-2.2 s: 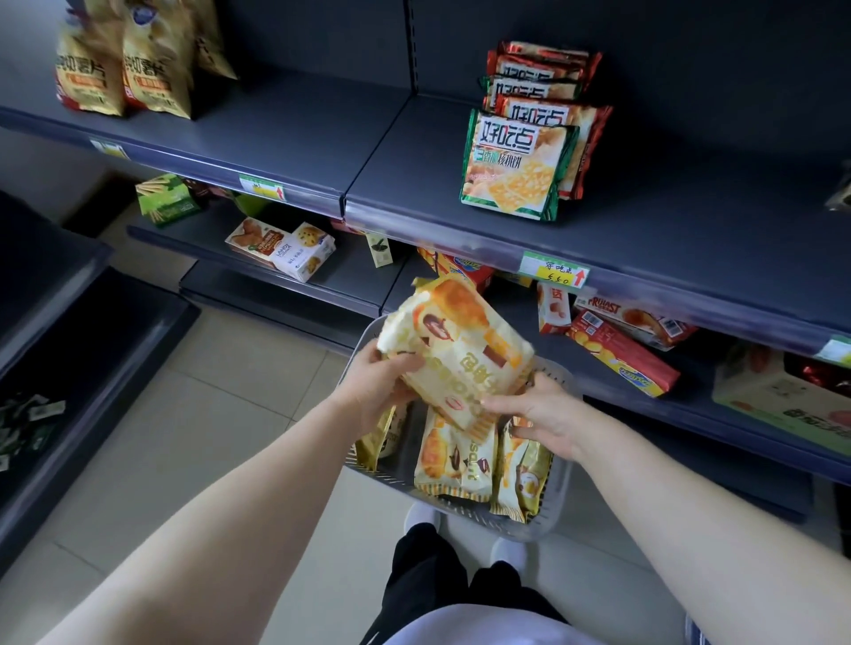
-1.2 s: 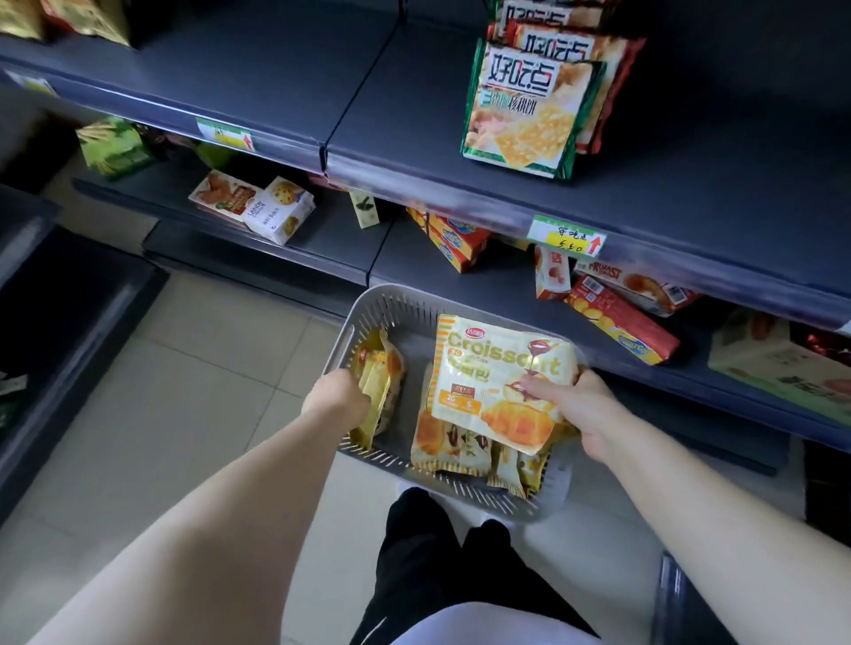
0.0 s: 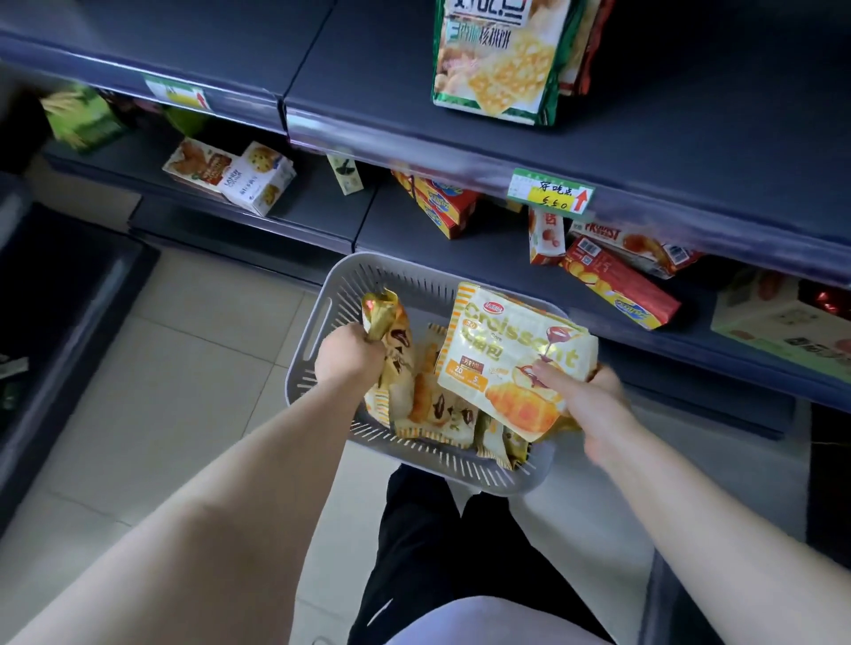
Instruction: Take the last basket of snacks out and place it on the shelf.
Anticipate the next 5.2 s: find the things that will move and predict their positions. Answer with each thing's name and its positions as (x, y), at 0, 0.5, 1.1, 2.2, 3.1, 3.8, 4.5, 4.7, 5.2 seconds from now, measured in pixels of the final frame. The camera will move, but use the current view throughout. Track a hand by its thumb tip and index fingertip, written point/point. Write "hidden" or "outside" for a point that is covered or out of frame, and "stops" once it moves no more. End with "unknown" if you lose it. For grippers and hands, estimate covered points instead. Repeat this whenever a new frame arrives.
yellow croissant bag: (516, 362) (569, 352) hidden hidden hidden hidden hidden hidden hidden
yellow croissant bag: (390, 356) (440, 346) hidden hidden hidden hidden hidden hidden hidden
left hand: (371, 345)/(371, 348) (372, 300)/(374, 312) (617, 109)/(615, 184) unknown
right hand: (528, 362)/(553, 362) (583, 350)/(599, 347) outside unknown

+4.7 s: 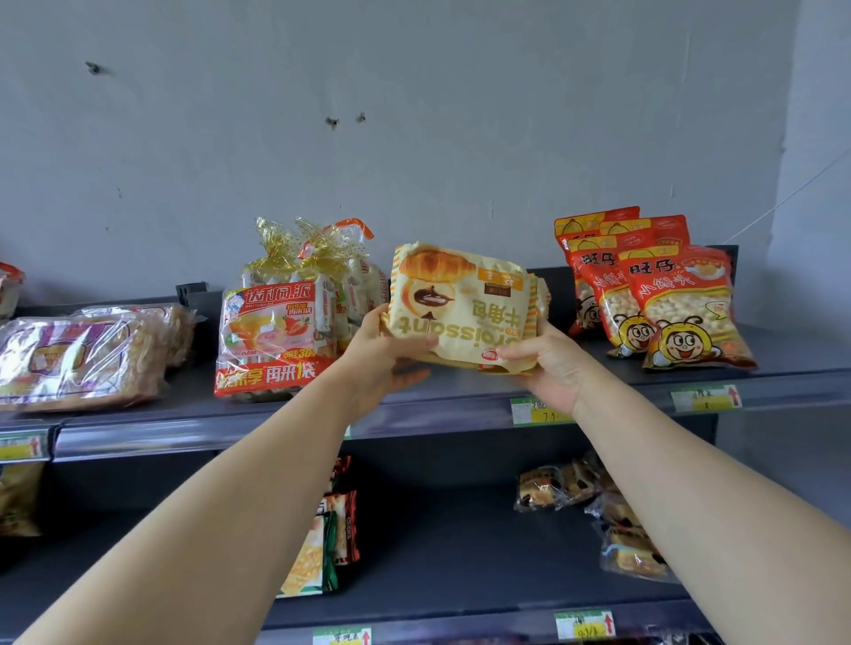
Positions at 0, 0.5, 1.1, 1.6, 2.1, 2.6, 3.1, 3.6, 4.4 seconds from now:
yellow croissant bag: (464, 309) (456, 336) (498, 307) (511, 322) (510, 313) (513, 318) (518, 324) stops
left hand: (439, 344)/(413, 317) (453, 310)/(443, 232) (452, 317)/(454, 323) (483, 346)/(462, 326) (483, 340)/(457, 330) (473, 350)/(459, 340) (454, 429)/(464, 407) outside outside
right hand: (491, 360)/(494, 314) (458, 334)/(476, 243) (538, 300)/(554, 311) (538, 336)/(553, 321) (543, 318)/(572, 300) (544, 335)/(574, 318) (515, 425)/(515, 396) outside/(453, 621) outside

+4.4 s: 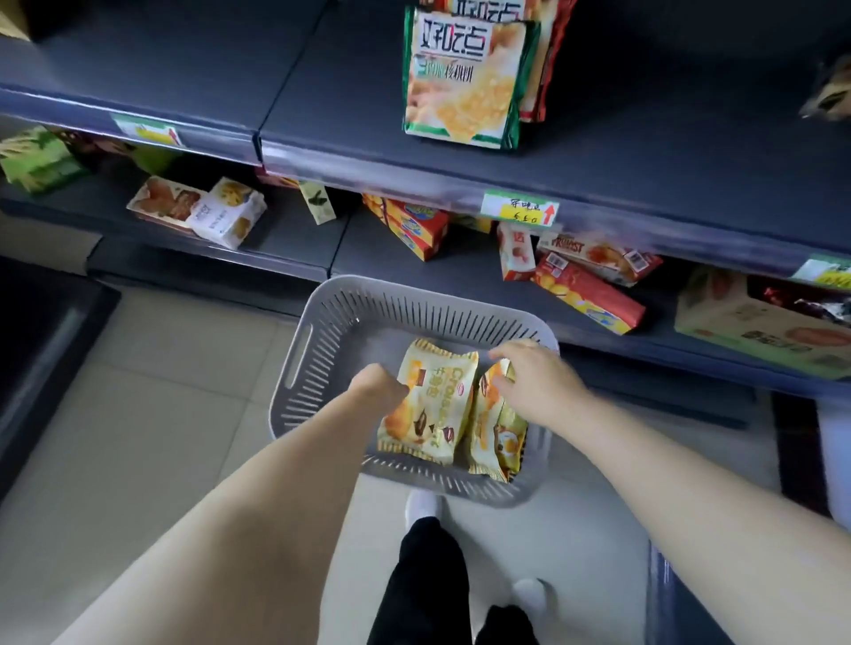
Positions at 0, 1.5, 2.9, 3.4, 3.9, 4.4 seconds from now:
yellow croissant bag: (429, 400) (509, 406) (593, 377) (666, 401) hidden hidden
yellow croissant bag: (499, 426) (499, 426) (477, 403) (510, 395) outside hidden
left hand: (401, 388)/(390, 396) (475, 431)/(480, 443) (450, 400)/(445, 406) (473, 405)/(486, 409) outside unknown
right hand: (497, 370)/(488, 346) (585, 427)/(595, 421) (662, 388)/(671, 388) (798, 415)/(805, 402) unknown

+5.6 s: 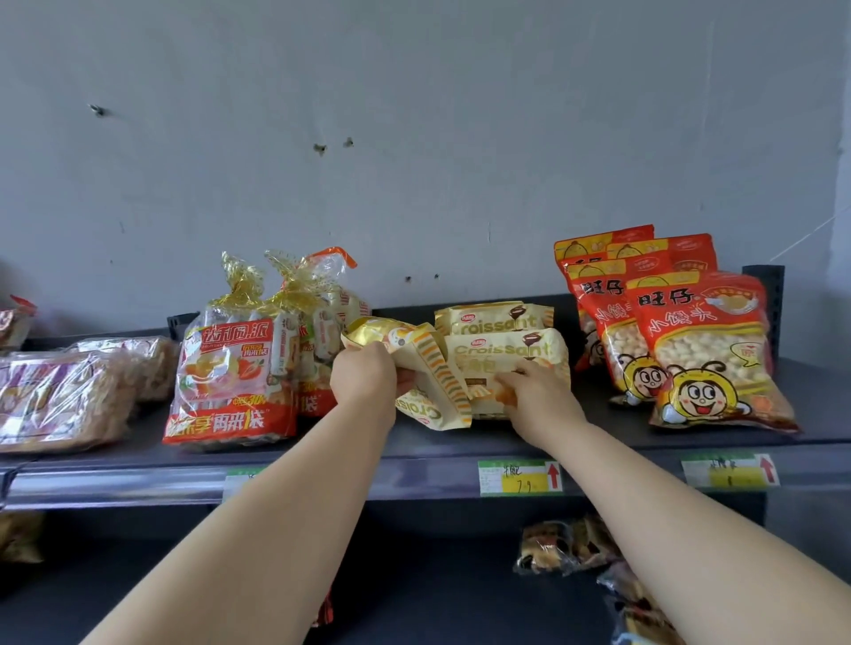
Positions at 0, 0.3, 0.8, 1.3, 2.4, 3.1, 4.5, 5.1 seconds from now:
yellow croissant bag: (505, 366) (518, 370) (429, 346) (429, 346) (429, 346) (429, 346) hidden hidden
yellow croissant bag: (415, 372) (425, 380) (467, 345) (429, 377) (497, 378) (503, 369) (492, 367) (492, 367)
left hand: (377, 360)/(384, 356) (387, 367)/(392, 360) (358, 370)/(352, 359) (385, 390)/(310, 343) (474, 408)/(430, 364) (471, 395)/(421, 362) outside outside
right hand: (507, 401)/(495, 373) (484, 382)/(478, 345) (497, 348)/(511, 344) (445, 408)/(482, 375) (523, 395)/(544, 338) (513, 400)/(537, 352) outside outside

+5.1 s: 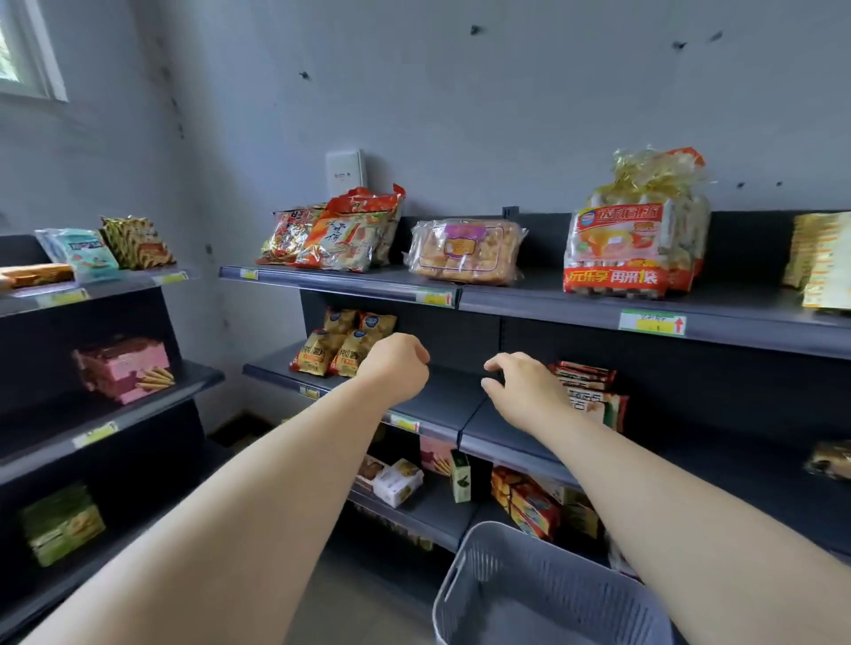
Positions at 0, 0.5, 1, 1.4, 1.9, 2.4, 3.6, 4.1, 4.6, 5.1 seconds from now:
yellow croissant bag: (831, 262) (831, 262) (831, 262) (831, 262) outside outside outside outside outside outside
left hand: (417, 363)/(427, 357) (518, 342)/(534, 336) (747, 303)/(751, 289) outside outside/(815, 242) outside/(847, 271) outside outside/(846, 194) outside outside
right hand: (487, 374)/(486, 363) (562, 354)/(568, 345) outside outside outside outside outside outside outside outside

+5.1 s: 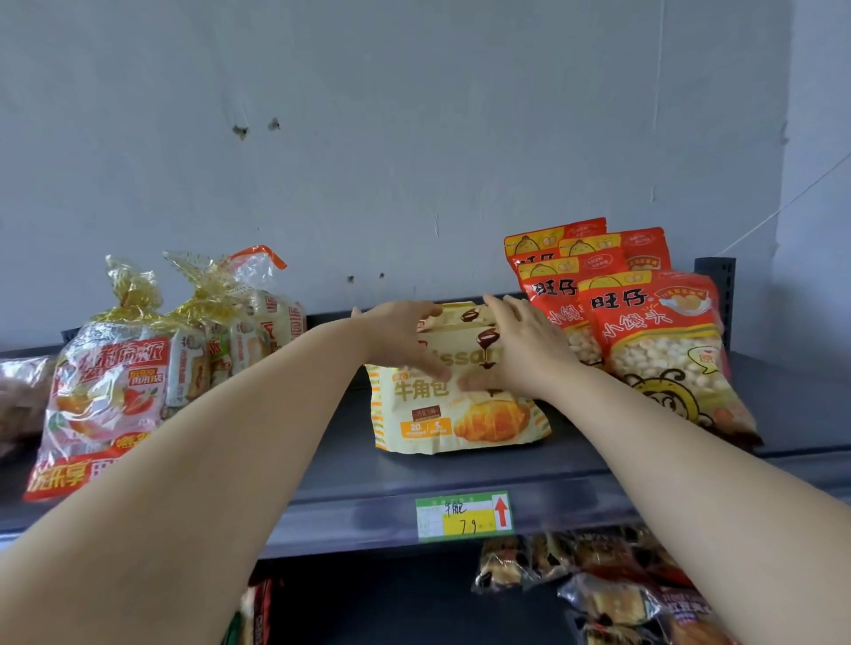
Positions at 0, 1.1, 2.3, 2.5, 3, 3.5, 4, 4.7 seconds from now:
bunch of red bee snack bags: (658, 348) (654, 355) (622, 338) (662, 335) (658, 351) (671, 341) (632, 344) (622, 352)
single red bee snack bag: (525, 266) (525, 266) (525, 266) (525, 266) (525, 266) (525, 266) (529, 287) (523, 290)
left hand: (455, 376)/(441, 307) (646, 382)/(627, 360) (658, 350)/(605, 326) (696, 341)/(644, 321) (689, 332)/(619, 320) (695, 336)/(642, 300) (640, 289)/(570, 294) (594, 280)/(539, 307)
right hand: (450, 380)/(487, 291) (709, 352)/(728, 349) (649, 364)/(660, 335) (685, 351)/(685, 325) (688, 335)/(662, 326) (683, 305)/(668, 308) (642, 305)/(627, 319) (629, 300)/(642, 273)

